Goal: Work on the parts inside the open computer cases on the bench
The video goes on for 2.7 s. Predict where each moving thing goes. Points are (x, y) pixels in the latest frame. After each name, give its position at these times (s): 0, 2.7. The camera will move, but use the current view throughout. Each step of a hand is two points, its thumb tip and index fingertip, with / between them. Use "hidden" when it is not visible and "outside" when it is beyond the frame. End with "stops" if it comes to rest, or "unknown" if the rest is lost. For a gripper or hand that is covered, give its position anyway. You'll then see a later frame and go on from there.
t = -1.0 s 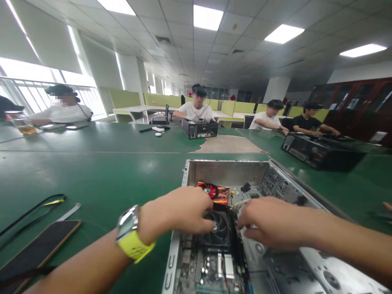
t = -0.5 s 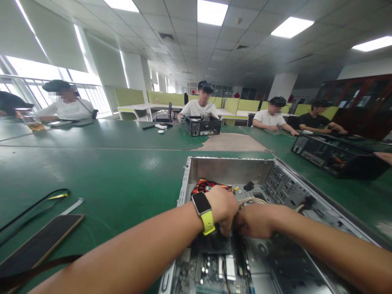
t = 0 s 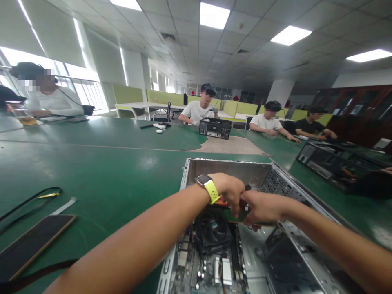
silver-lined computer case with orange card: (251, 229) (215, 153)
left hand: (235, 221)/(237, 210) (189, 176)/(177, 169)
right hand: (249, 226)/(240, 215) (219, 162)/(224, 153)

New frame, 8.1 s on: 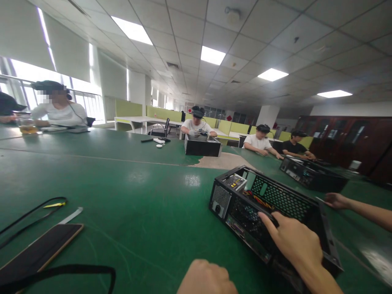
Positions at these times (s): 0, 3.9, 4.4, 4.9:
black computer case with red card: (269, 222) hidden hidden (232, 224)
left hand: outside (229, 221)/(225, 212) (230, 224)/(225, 214) (229, 226)/(225, 217)

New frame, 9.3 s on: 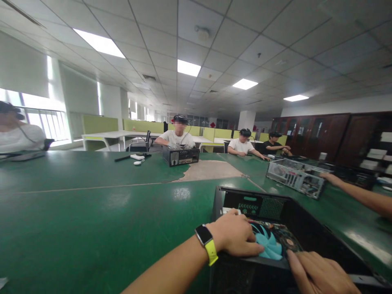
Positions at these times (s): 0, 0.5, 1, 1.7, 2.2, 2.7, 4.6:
black computer case with teal fan: (279, 241) (211, 260) (211, 260) (211, 260) (213, 252) (196, 206) (178, 160)
teal cooling fan: (265, 243) (265, 243) (265, 243) (265, 243) (199, 264) (189, 200) hidden
left hand: (264, 256)/(246, 252) (202, 242)/(202, 236) (199, 236)/(208, 239) (193, 246)/(197, 245) (196, 254)/(197, 251) (183, 177)/(178, 188) (179, 241)/(171, 253)

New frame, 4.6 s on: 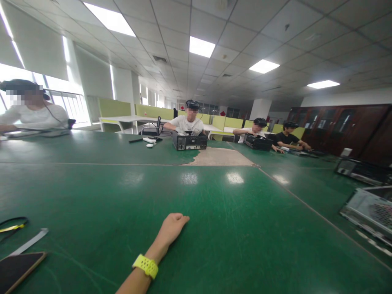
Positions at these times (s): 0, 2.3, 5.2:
silver-lined computer case with red card: (371, 214) (300, 210) (264, 223)
left hand: (191, 217)/(182, 227) (230, 200)/(227, 200) (218, 165)/(205, 165)

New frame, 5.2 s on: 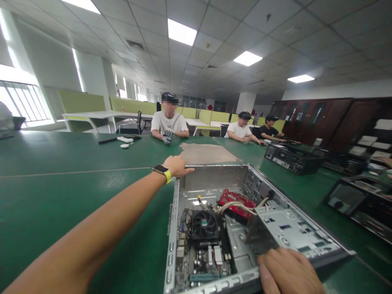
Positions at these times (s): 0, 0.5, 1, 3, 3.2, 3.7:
silver-lined computer case with red card: (242, 229) (241, 290) (166, 153) stops
slim black computer case with vented side: (364, 204) (364, 204) (364, 204) (364, 204) (364, 204) (282, 252)
left hand: (195, 169)/(181, 169) outside (230, 261)/(232, 250) (168, 226)/(158, 243) (173, 227)/(161, 239) (253, 258)/(250, 215)

